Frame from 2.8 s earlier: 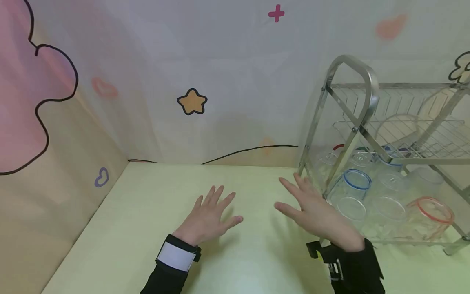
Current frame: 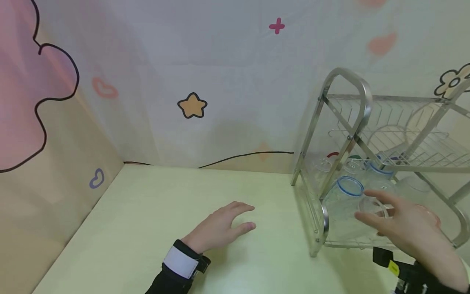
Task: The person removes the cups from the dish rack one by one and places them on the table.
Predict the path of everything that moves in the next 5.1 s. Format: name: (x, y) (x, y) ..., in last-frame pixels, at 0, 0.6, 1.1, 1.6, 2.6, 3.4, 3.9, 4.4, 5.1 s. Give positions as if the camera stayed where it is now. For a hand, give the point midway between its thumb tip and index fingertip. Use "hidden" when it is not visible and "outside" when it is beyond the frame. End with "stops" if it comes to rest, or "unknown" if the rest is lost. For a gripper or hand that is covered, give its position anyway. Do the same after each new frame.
clear glass tumbler: (359, 219) (353, 217) (347, 217) (329, 207) (302, 201) (291, 198) (281, 201) (255, 193) (232, 187)
left hand: (256, 212) (262, 208) (268, 201) (283, 198) (286, 193) (276, 191) (269, 192) (247, 186) (230, 182)
right hand: (356, 197) (362, 202) (358, 201) (345, 195) (320, 191) (342, 198) (354, 194) (361, 196) (372, 200)

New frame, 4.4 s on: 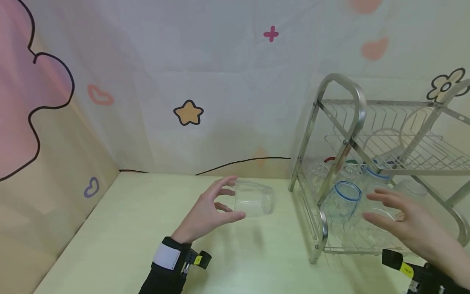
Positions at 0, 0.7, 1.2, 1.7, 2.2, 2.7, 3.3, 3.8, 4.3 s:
clear glass tumbler: (252, 199) (231, 193) (201, 191) (175, 194) (162, 198) (154, 198) stops
left hand: (244, 192) (227, 188) (206, 185) (184, 184) (173, 186) (166, 186) (164, 184) (164, 183) (167, 182)
right hand: (359, 200) (370, 204) (367, 203) (367, 203) (365, 203) (364, 203) stops

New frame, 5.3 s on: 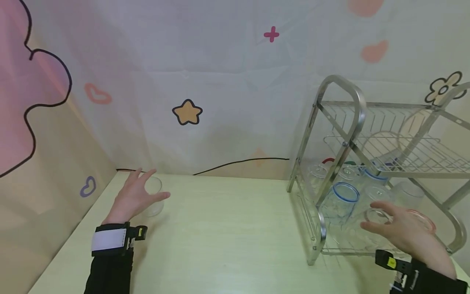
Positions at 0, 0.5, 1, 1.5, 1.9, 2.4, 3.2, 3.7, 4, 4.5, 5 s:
clear glass tumbler: (369, 226) (374, 225) (372, 226) (353, 223) (330, 219) (291, 211) (265, 204) (260, 199) (257, 200) (255, 200) (252, 202)
left hand: (171, 180) (173, 179) (183, 180) (202, 184) (218, 189) (232, 196) (243, 196) (246, 194) (247, 193) (244, 193) (241, 194)
right hand: (361, 207) (374, 201) (376, 202) (361, 200) (343, 203) (310, 198) (283, 191) (278, 187) (276, 188) (269, 191) (268, 194)

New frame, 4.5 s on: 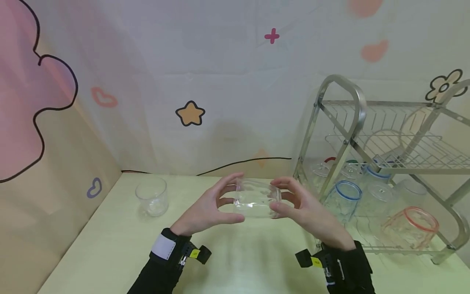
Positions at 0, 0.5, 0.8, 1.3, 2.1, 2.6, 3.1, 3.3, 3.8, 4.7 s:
clear glass tumbler: (258, 198) (255, 201) (250, 199) (231, 193) (203, 190) (196, 194) (192, 195) (191, 196) (189, 197) (185, 201)
left hand: (247, 192) (244, 193) (240, 192) (229, 186) (211, 183) (206, 185) (202, 186) (200, 187) (198, 188) (199, 192)
right hand: (272, 190) (271, 193) (277, 196) (305, 198) (335, 195) unknown

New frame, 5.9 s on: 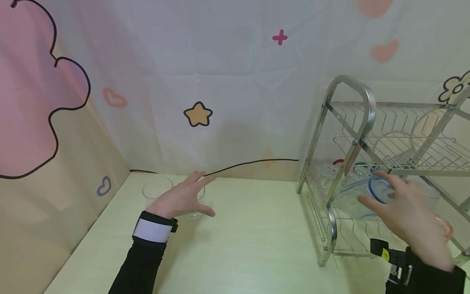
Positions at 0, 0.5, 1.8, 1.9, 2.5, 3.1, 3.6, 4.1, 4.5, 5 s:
blue-rimmed glass tumbler: (365, 197) (377, 207) (310, 198) (300, 197) (267, 194) (257, 191) (256, 190) (254, 192) (250, 192) (244, 191)
left hand: (220, 192) (226, 194) (242, 192) (242, 191) (244, 191) (247, 189) (249, 189) (249, 189) (246, 189) (242, 187)
right hand: (362, 180) (375, 188) (323, 187) (314, 185) (282, 183) (274, 182) (272, 182) (271, 182) (280, 177) (295, 180)

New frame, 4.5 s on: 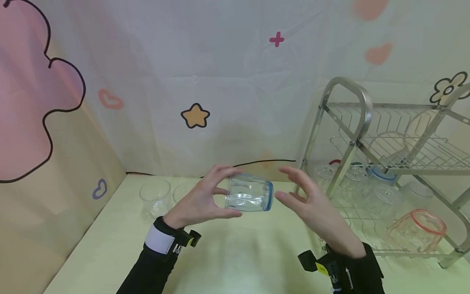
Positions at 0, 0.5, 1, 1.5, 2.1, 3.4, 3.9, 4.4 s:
blue-rimmed glass tumbler: (249, 193) (243, 192) (233, 192) (229, 195) (227, 200) (222, 201) stops
left hand: (245, 190) (241, 188) (236, 189) (234, 193) (234, 196) stops
right hand: (278, 178) (294, 180) (314, 195) (341, 192) (376, 189) unknown

